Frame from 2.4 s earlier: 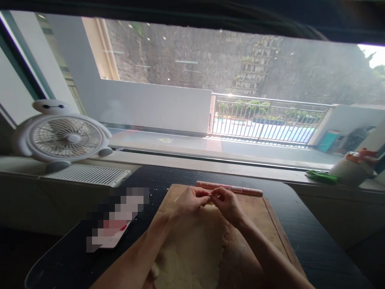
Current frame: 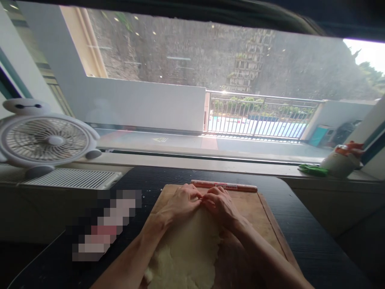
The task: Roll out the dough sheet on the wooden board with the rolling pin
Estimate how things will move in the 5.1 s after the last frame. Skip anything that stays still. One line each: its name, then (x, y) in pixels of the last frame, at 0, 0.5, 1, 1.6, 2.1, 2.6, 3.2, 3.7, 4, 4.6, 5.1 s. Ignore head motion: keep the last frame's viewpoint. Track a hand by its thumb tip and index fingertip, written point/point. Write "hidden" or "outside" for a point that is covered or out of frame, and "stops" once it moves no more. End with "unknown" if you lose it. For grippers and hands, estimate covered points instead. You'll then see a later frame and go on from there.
pale dough sheet: (186, 247) (186, 248) (188, 248) (187, 252) (187, 246) (185, 248) (184, 240) (189, 242) (188, 244) (191, 242) (187, 240)
right hand: (205, 201)/(203, 201) (205, 199)/(206, 203) (217, 197)/(209, 194) (224, 194)/(224, 198) (223, 195)/(223, 198) (224, 197)/(224, 199) (226, 206)/(223, 209) (224, 203)/(224, 208) (218, 202)/(218, 207) (218, 196)/(216, 198) (206, 203)/(202, 207)

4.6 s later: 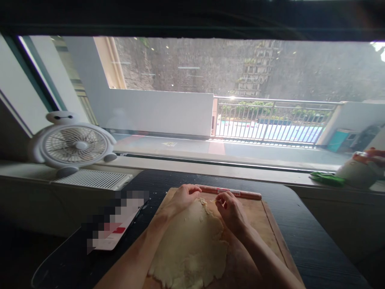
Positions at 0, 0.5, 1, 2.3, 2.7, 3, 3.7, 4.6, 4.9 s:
pale dough sheet: (191, 245) (188, 243) (190, 246) (194, 234) (194, 234) (192, 234) (193, 238) (189, 243) (190, 245)
left hand: (200, 193)/(204, 194) (199, 197)/(204, 199) (199, 201)/(203, 203) (196, 198)/(197, 200) (196, 200)/(197, 199) (196, 199)/(197, 200) (198, 201)/(200, 201) (197, 198)/(198, 200) (196, 198)/(198, 199)
right hand: (219, 201)/(217, 203) (207, 208)/(204, 212) (209, 211)/(206, 215) (210, 204)/(208, 200) (211, 201)/(210, 202) (212, 198)/(211, 198) (208, 200)/(204, 203) (211, 201)/(206, 199) (210, 202)/(209, 204)

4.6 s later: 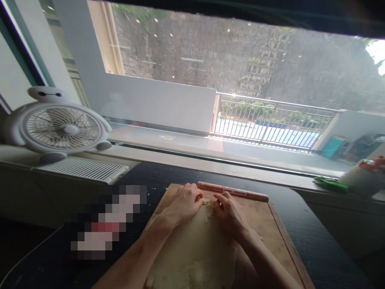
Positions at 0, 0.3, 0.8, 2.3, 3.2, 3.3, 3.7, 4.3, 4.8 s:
wooden rolling pin: (233, 191) (233, 191) (233, 191) (240, 190) (216, 202) (217, 210) (219, 208) (219, 207) (220, 202)
left hand: (203, 197)/(204, 200) (202, 197)/(204, 198) (199, 194)/(203, 198) (186, 173)/(189, 176) (193, 194)/(191, 201) (192, 199)/(191, 205) (196, 198)/(198, 189) (198, 194)/(198, 184) (198, 186)/(197, 180)
right hand: (218, 202)/(212, 198) (217, 202)/(215, 204) (213, 206)/(212, 208) (242, 196)/(236, 193) (204, 184)/(204, 180) (205, 187)/(204, 183) (204, 189)/(204, 183) (204, 186)/(204, 179) (206, 180)/(205, 175)

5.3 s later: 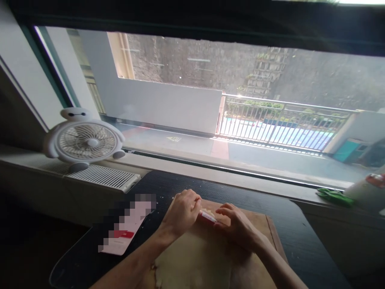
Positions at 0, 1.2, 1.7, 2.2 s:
pale dough sheet: (194, 255) (198, 249) stops
wooden rolling pin: (215, 220) (224, 199) stops
left hand: (198, 199)/(199, 202) (207, 205)/(207, 209) (202, 206)/(202, 209) (205, 212)/(208, 212)
right hand: (219, 226)/(217, 217) (214, 218)/(215, 220) (217, 215)/(215, 214) (219, 222)/(216, 222)

